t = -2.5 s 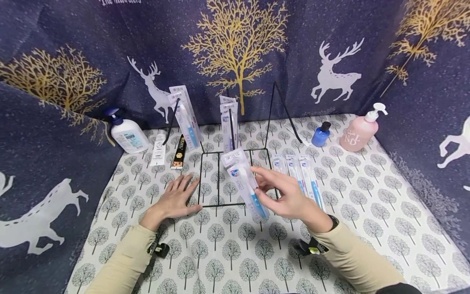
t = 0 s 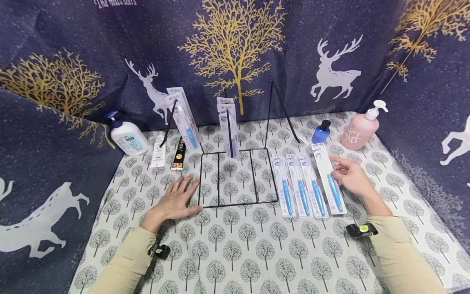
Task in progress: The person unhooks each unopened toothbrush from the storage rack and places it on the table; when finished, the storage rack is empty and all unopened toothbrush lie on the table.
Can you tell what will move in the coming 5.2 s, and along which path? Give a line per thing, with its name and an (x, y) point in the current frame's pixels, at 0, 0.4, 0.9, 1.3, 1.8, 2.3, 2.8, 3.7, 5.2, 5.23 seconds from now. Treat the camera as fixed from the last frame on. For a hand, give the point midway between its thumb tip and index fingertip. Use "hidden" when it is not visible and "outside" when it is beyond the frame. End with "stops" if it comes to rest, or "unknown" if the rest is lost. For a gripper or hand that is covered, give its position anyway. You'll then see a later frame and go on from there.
right hand: (331, 165) (330, 169) (330, 169) (331, 169) (331, 169) (331, 171) (319, 159) (262, 147) (234, 142) (235, 141)

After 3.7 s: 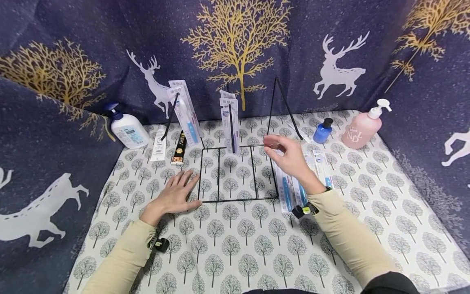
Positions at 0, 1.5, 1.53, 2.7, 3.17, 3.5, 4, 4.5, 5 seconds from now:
packaged purple toothbrush: (231, 127) (230, 134) (230, 134) (233, 155) (236, 164) (238, 169) (241, 177) (249, 182) (297, 168)
right hand: (264, 144) (236, 138) (237, 137) (240, 151) (243, 161) (245, 167) (248, 174) (259, 180) (308, 166)

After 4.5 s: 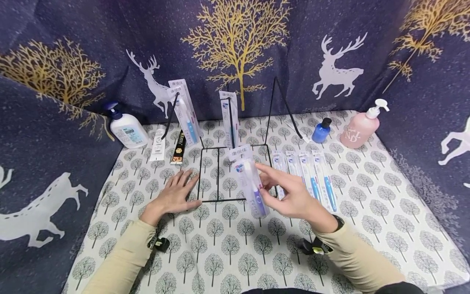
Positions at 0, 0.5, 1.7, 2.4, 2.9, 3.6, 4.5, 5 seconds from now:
packaged purple toothbrush: (249, 181) (297, 167) hidden (342, 170) (346, 175) (345, 180) (333, 178) (333, 178)
right hand: (259, 179) (308, 165) (353, 150) (347, 159) (348, 164) (346, 169) (347, 171) (316, 156)

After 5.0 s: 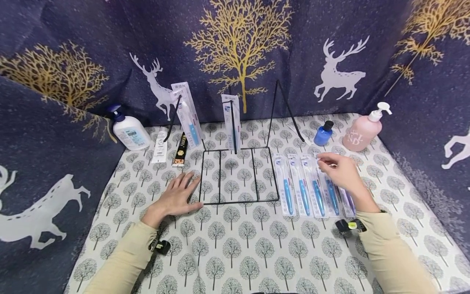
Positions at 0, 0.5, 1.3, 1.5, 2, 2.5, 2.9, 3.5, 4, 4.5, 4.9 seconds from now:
packaged blue toothbrush: (231, 123) (231, 123) (231, 123) (231, 123) (231, 123) (232, 126) (233, 127) (234, 134) (236, 147) (238, 156) (240, 165)
right hand: (318, 159) (279, 149) (245, 129) (241, 125) (236, 123) (238, 123) (240, 121) (241, 127) (243, 138) (244, 147) (246, 156)

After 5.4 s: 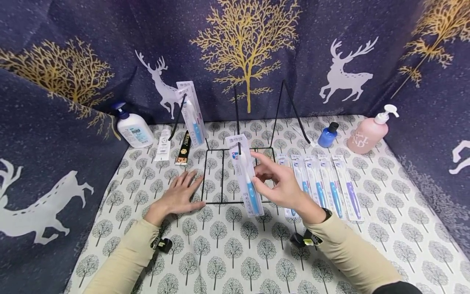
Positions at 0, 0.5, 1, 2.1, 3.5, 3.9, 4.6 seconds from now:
packaged blue toothbrush: (246, 176) (248, 185) (265, 190) (362, 165) (369, 183) (368, 186) (368, 189)
right hand: (252, 168) (252, 177) (274, 179) (371, 154) (373, 169) (372, 171) (370, 178)

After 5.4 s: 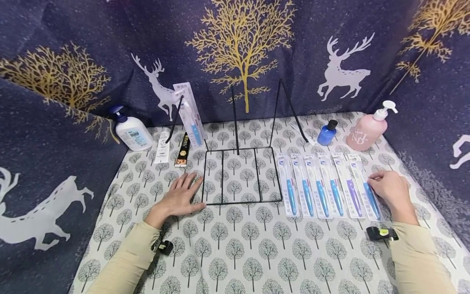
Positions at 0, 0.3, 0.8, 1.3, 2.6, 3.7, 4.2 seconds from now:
right hand: (371, 178) (362, 163) (309, 155) (272, 150) (204, 125) (189, 122) (190, 127)

